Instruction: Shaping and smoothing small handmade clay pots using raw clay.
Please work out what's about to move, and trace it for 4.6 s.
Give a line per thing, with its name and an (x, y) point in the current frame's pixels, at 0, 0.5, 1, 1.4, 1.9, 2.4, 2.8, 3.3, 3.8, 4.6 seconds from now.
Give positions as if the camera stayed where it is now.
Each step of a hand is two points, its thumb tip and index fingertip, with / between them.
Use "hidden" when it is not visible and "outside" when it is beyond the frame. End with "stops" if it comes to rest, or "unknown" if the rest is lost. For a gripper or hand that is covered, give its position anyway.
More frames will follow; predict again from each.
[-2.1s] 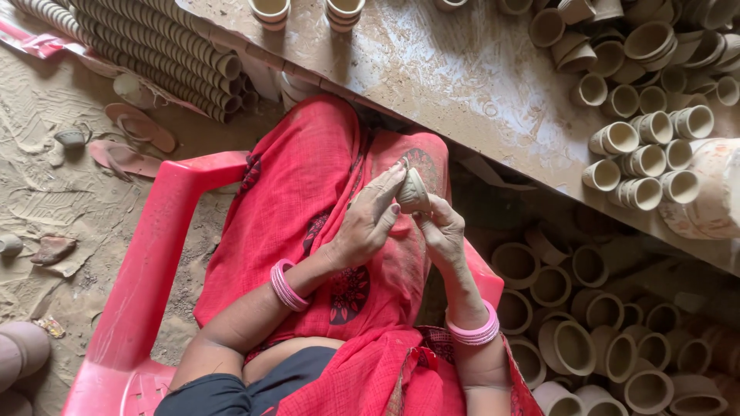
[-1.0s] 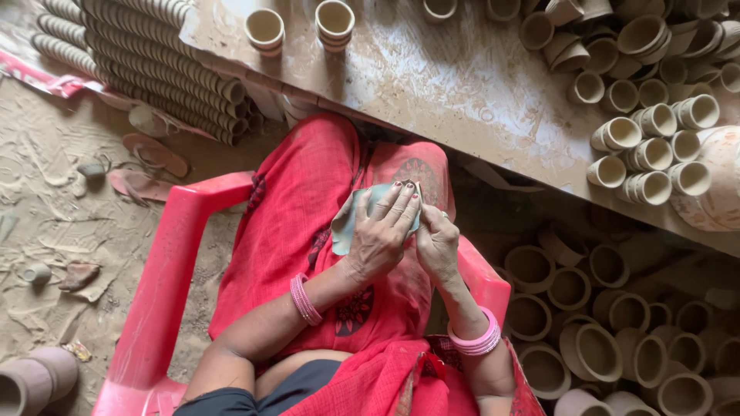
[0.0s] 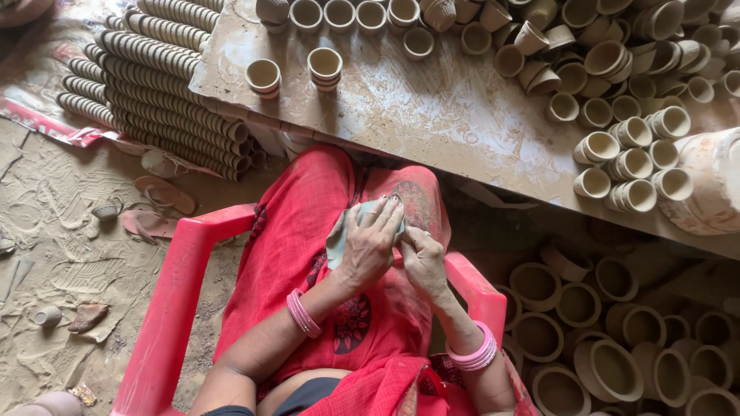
grey-green smoothing pad: (360, 229) (361, 238) (362, 228) (360, 207) (363, 220) (368, 228) (350, 216) (355, 224) (372, 223) (352, 205)
small patterned clay cup: (397, 213) (399, 219) (398, 214) (396, 220) (398, 217) (401, 217) (398, 222) (402, 224) (404, 233) (407, 247)
left hand: (393, 234)/(398, 205) (395, 239)/(399, 212) (390, 239)/(400, 210) (354, 223)/(369, 189) (396, 230)/(394, 204) (399, 242)/(399, 215) (390, 247)/(390, 216) (391, 243)/(396, 211) (396, 241)/(399, 211) (352, 215)/(357, 188)
right hand: (401, 240)/(397, 233) (405, 235)/(401, 223) (405, 236)/(399, 226) (405, 239)/(400, 226) (401, 241)/(398, 226) (407, 236)/(401, 223) (407, 239)/(403, 226) (408, 243)/(403, 233) (411, 243)/(406, 230) (428, 237)/(415, 235)

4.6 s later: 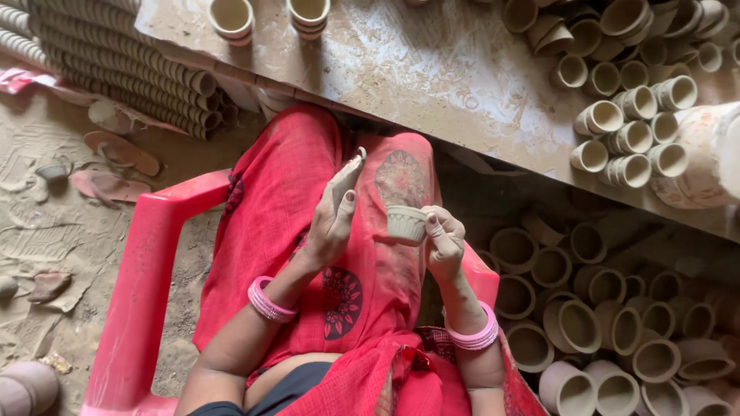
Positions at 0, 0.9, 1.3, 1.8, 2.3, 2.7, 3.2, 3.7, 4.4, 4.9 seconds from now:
grey-green smoothing pad: (349, 179) (391, 221) (396, 220) (376, 210) (399, 222) (403, 218) (388, 211) (384, 196) (376, 195) (367, 199)
small patterned clay cup: (406, 224) (431, 238) (425, 242) (431, 237) (432, 238) (432, 239) (440, 237) (414, 190) (412, 202) hidden
left hand: (349, 191)/(355, 158) (406, 251)/(421, 222) (409, 255)/(424, 226) (380, 230)/(398, 201) (411, 253)/(426, 233) (412, 253)/(428, 232) (383, 224)/(397, 197) (374, 212)/(388, 182) (406, 230)/(410, 189) (396, 210)/(398, 170)
right hand: (430, 214)/(415, 211) (466, 209)/(431, 232) (454, 212)/(423, 233) (488, 205)/(440, 228) (476, 199)/(433, 223) (476, 200)/(422, 221) (500, 194)/(457, 231) (430, 202)/(420, 191) (407, 213)/(403, 199) (398, 221)/(394, 207)

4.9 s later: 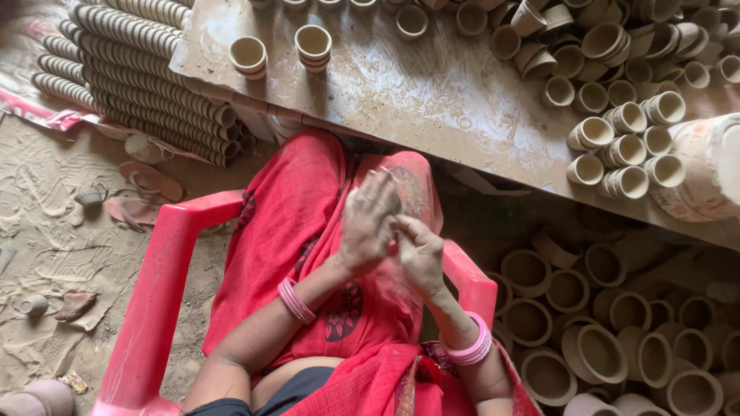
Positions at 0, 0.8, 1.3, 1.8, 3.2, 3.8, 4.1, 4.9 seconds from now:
small patterned clay cup: hidden hidden hidden (379, 211) (386, 224) (361, 248) (401, 213) (432, 209)
left hand: (392, 217)/(392, 181) (403, 229)/(401, 189) (394, 223)/(396, 185) (344, 192)/(369, 181) (355, 199)/(381, 189) (330, 186)/(359, 170) (337, 188)/(361, 165) (350, 192)/(370, 170)
right hand: (397, 230)/(392, 216) (398, 230)/(394, 214) (392, 236)/(388, 221) (386, 237)/(382, 218) (391, 244)/(381, 231) (380, 268)/(368, 260) (414, 230)/(408, 215) (452, 206)/(431, 194)

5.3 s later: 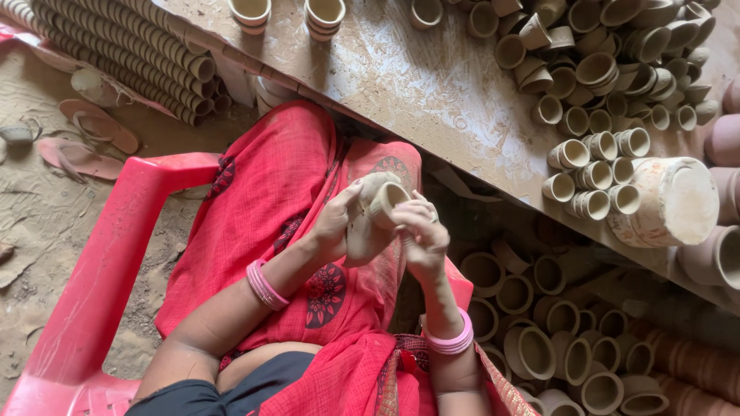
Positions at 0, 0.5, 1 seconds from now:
grey-green smoothing pad: (369, 217) (376, 203) (322, 179)
small patterned clay cup: (390, 205) (377, 221) (446, 203)
left hand: (358, 179)/(387, 177) (368, 191)/(396, 183) (307, 151)/(339, 149)
right hand: (403, 224)/(403, 209) (371, 235)/(399, 197) (425, 212)/(472, 190)

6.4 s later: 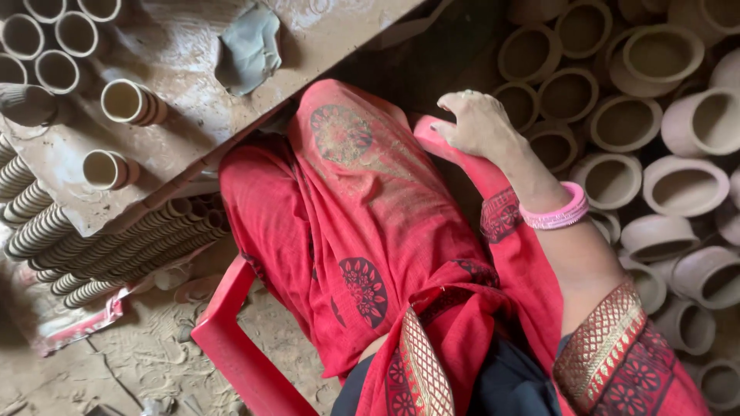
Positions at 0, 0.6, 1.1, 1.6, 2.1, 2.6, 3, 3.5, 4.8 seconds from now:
small patterned clay cup: hidden hidden (197, 26) (197, 26) (240, 86) (265, 117) (268, 120) (275, 125) (205, 136)
right hand: (436, 127)/(444, 106) (301, 120)/(295, 89) (329, 145)/(320, 119) (339, 144)/(333, 120) (322, 132)/(316, 111) (305, 101)/(290, 93) (308, 104)/(276, 96) (309, 108)/(284, 88) (308, 102)/(299, 89)

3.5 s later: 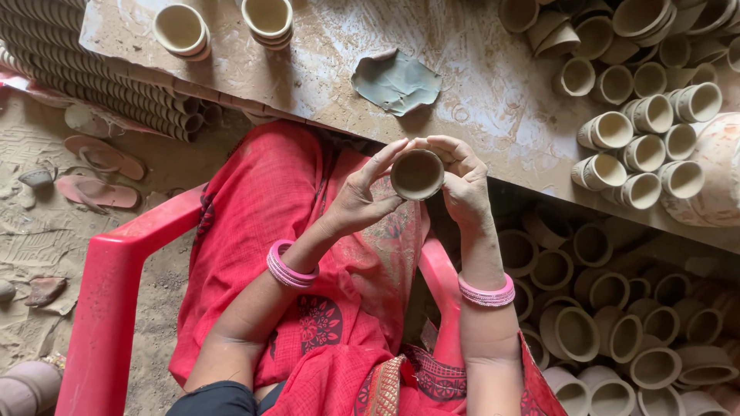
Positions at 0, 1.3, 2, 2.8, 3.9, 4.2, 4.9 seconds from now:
small patterned clay cup: (416, 174) (315, 79) stops
small patterned clay cup: hidden hidden (415, 25) (420, 154) (377, 197) (408, 162) (439, 150)
small clay cup: hidden hidden (420, 41) (416, 73) stops
right hand: (430, 171)/(431, 139) (429, 162)/(434, 147) (431, 161)/(437, 148) (444, 157)/(447, 135) (357, 222)/(378, 168) (379, 186)/(429, 135) (420, 160)/(461, 129)

